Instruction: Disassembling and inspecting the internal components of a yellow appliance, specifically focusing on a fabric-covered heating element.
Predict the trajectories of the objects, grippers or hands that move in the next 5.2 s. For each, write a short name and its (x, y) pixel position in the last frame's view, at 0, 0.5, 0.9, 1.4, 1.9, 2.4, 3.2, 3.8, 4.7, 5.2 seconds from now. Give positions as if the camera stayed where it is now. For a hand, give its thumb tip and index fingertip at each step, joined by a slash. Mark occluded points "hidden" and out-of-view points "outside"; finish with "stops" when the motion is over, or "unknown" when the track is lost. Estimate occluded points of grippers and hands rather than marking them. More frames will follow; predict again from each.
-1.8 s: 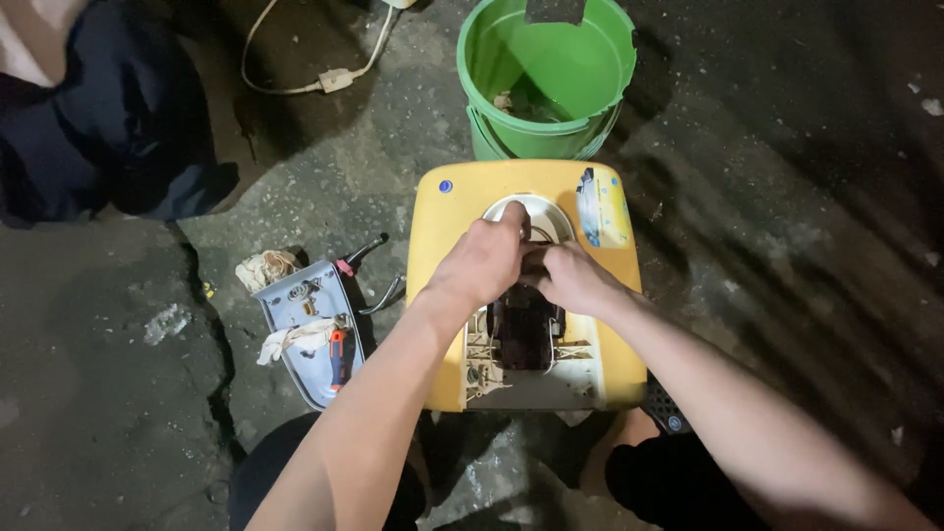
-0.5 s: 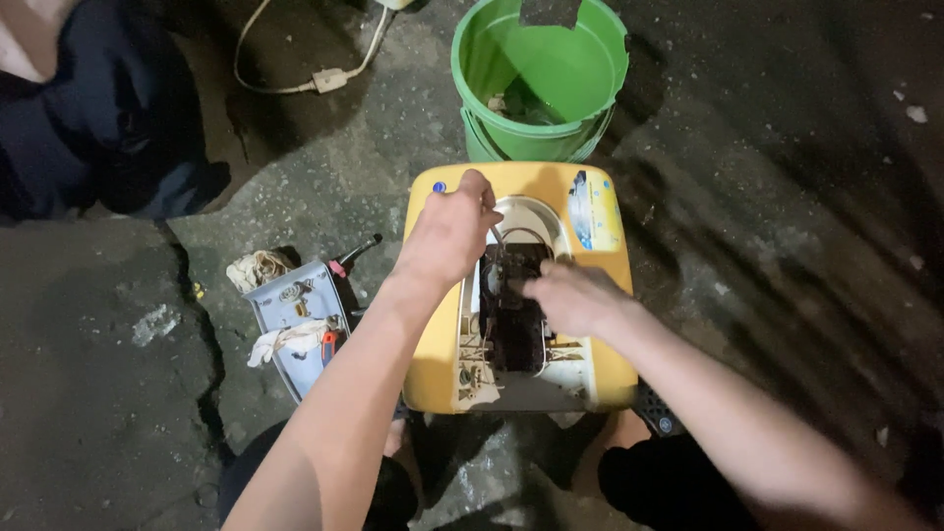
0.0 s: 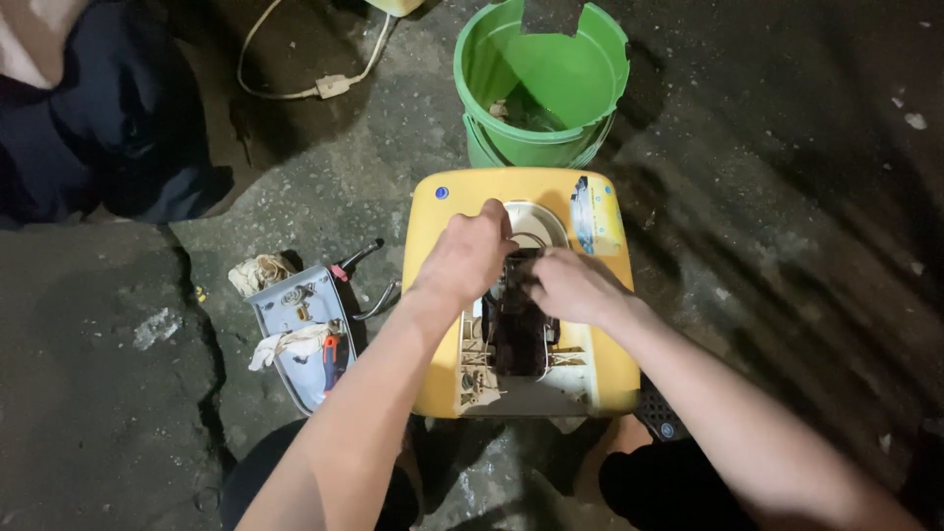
thin bent metal tool: (504, 243) hidden hidden hidden (486, 244) (503, 247) (510, 258) (508, 244) (504, 219) (518, 254)
left hand: (509, 245)/(500, 236) (510, 253)/(508, 240) (503, 252)/(507, 234) (502, 254)/(511, 232) (488, 222)/(478, 212) (507, 243)/(500, 232) (503, 244)/(497, 233) (513, 257)/(517, 233) (505, 203)/(494, 193) (515, 250)/(512, 229)
right hand: (537, 290)/(535, 284) (524, 287)/(528, 275) (527, 288)/(531, 273) (516, 281)/(524, 276) (545, 312)/(539, 304) (548, 287)/(537, 275) (523, 289)/(530, 273) (511, 276)/(523, 263) (538, 326)/(542, 325) (533, 282)/(545, 272)

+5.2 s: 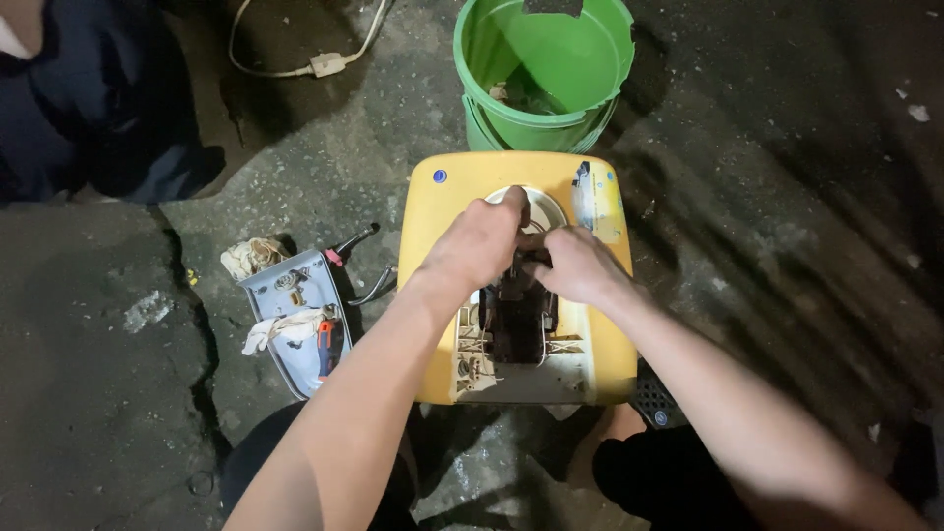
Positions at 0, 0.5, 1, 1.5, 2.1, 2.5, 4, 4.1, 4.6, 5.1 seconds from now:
left hand: (515, 239)/(512, 218) (511, 234)/(521, 216) (508, 232)/(518, 220) (497, 239)/(501, 230) (512, 247)/(523, 225) (511, 243)/(521, 219) (503, 238)/(506, 218) (505, 243)/(505, 218) (508, 240)/(517, 220) (509, 235)/(531, 221)
right hand: (532, 272)/(544, 262) (508, 275)/(522, 264) (507, 271)/(521, 259) (508, 272)/(518, 268) (517, 271)/(521, 266) (522, 273)/(530, 261) (512, 272)/(524, 265) (516, 272)/(523, 266) (520, 273)/(537, 273) (509, 278)/(528, 275)

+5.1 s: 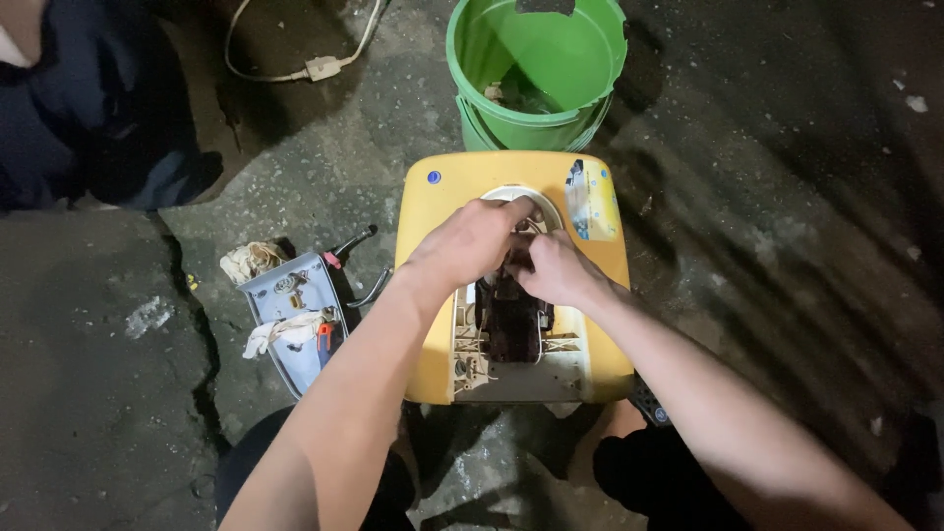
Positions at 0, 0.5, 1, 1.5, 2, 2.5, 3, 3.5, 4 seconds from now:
thin bent metal tool: (522, 235) (514, 243) (514, 234) (518, 236) (517, 232) (515, 236) (513, 232) (481, 201) (479, 204)
left hand: (505, 233)/(527, 218) (509, 236)/(510, 222) (510, 234)/(511, 217) (505, 239)/(514, 226) (506, 236)/(509, 219) (502, 241)/(515, 226) (506, 234)/(508, 218) (476, 183)/(474, 165) (473, 186)/(474, 169)

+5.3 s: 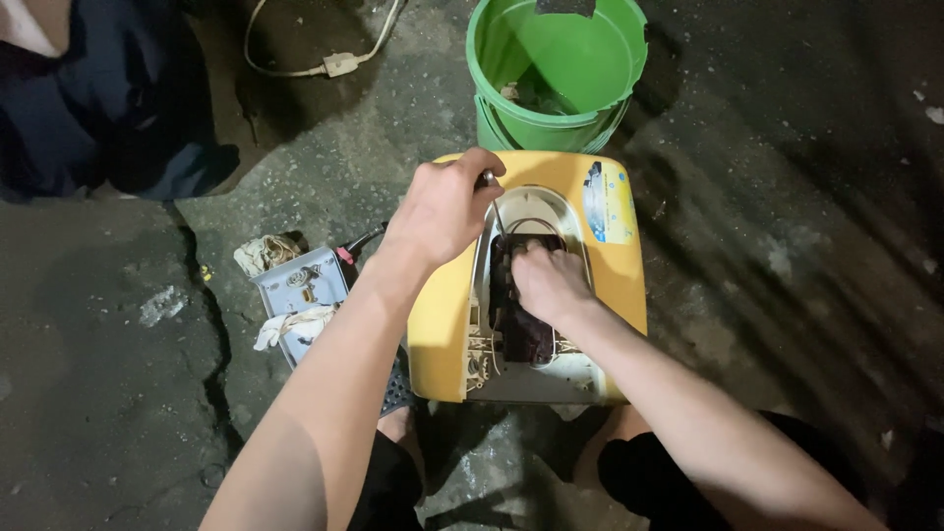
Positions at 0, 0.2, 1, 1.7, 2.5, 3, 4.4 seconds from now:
thin bent metal tool: (497, 211) (496, 212) (507, 219) (502, 220) (547, 228) hidden (539, 240)
left hand: (493, 191)/(494, 174) (494, 193)/(494, 176) (506, 204)/(509, 185) (505, 202)/(506, 183) (528, 233)/(544, 216) (536, 234)/(557, 228) (525, 237)/(532, 235)
right hand: (533, 283)/(531, 270) (532, 278)/(533, 271) (533, 283)/(533, 279) (526, 272)/(531, 270) (529, 273)/(541, 257) (525, 270)/(533, 258) (541, 258)/(554, 262)

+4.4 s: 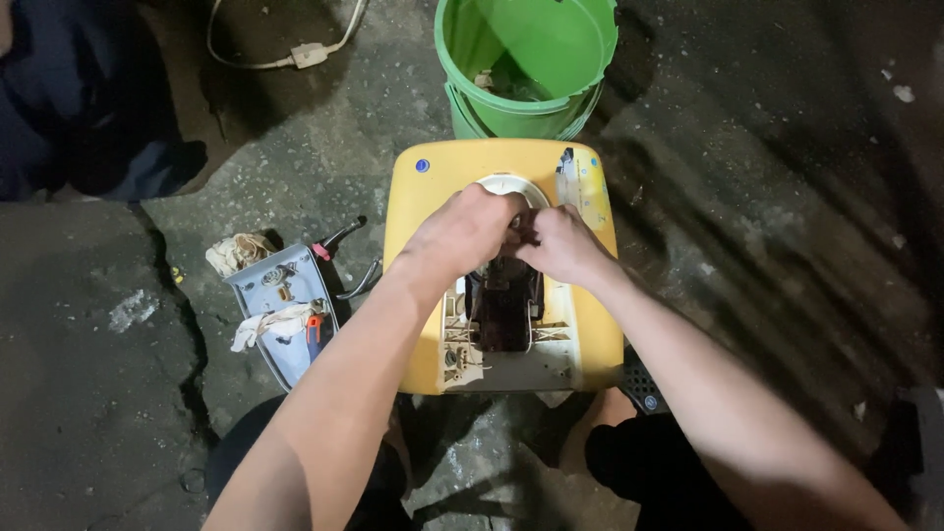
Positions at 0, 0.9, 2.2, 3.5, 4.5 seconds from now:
thin bent metal tool: (518, 229) (516, 222) (500, 225) (494, 216) (477, 209)
left hand: (503, 225)/(511, 223) (515, 234)/(519, 215) (503, 220)/(502, 198) (495, 205)/(493, 184) (477, 196)/(473, 178)
right hand: (521, 247)/(534, 251) (518, 241)/(531, 243) (516, 244)/(523, 239) (516, 270)/(522, 258) (519, 271)/(520, 273)

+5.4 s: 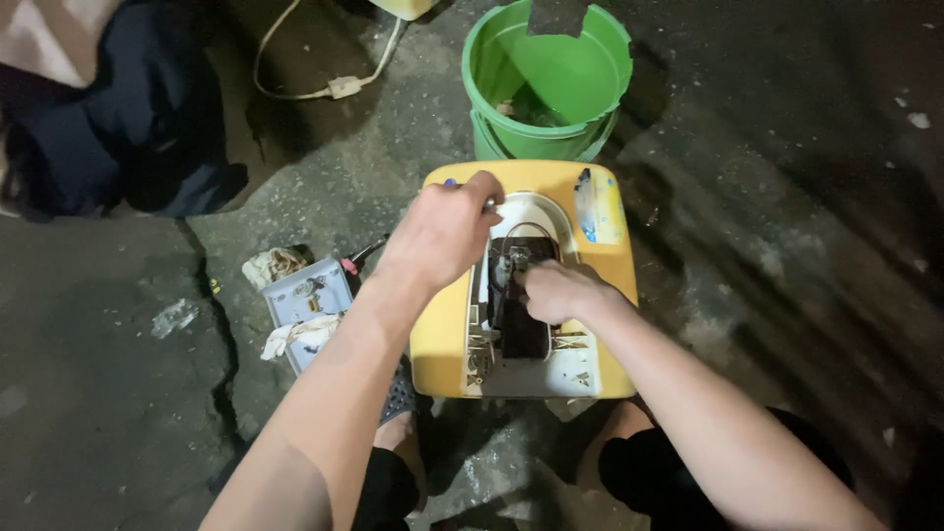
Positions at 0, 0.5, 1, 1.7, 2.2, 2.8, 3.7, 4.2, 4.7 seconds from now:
left hand: (491, 219)/(490, 201) (498, 218)/(497, 204) (530, 260)/(527, 243) (523, 247)/(537, 235) (526, 245)/(544, 238) (520, 240)/(534, 224) (517, 239)/(536, 221) stops
right hand: (534, 299)/(540, 304) (528, 287)/(533, 286) (529, 286)/(534, 266) (529, 281)/(531, 271) (528, 281)/(528, 275) (518, 281)/(523, 271) (524, 279)/(533, 276) (523, 278)/(528, 266) (518, 278)/(522, 266)

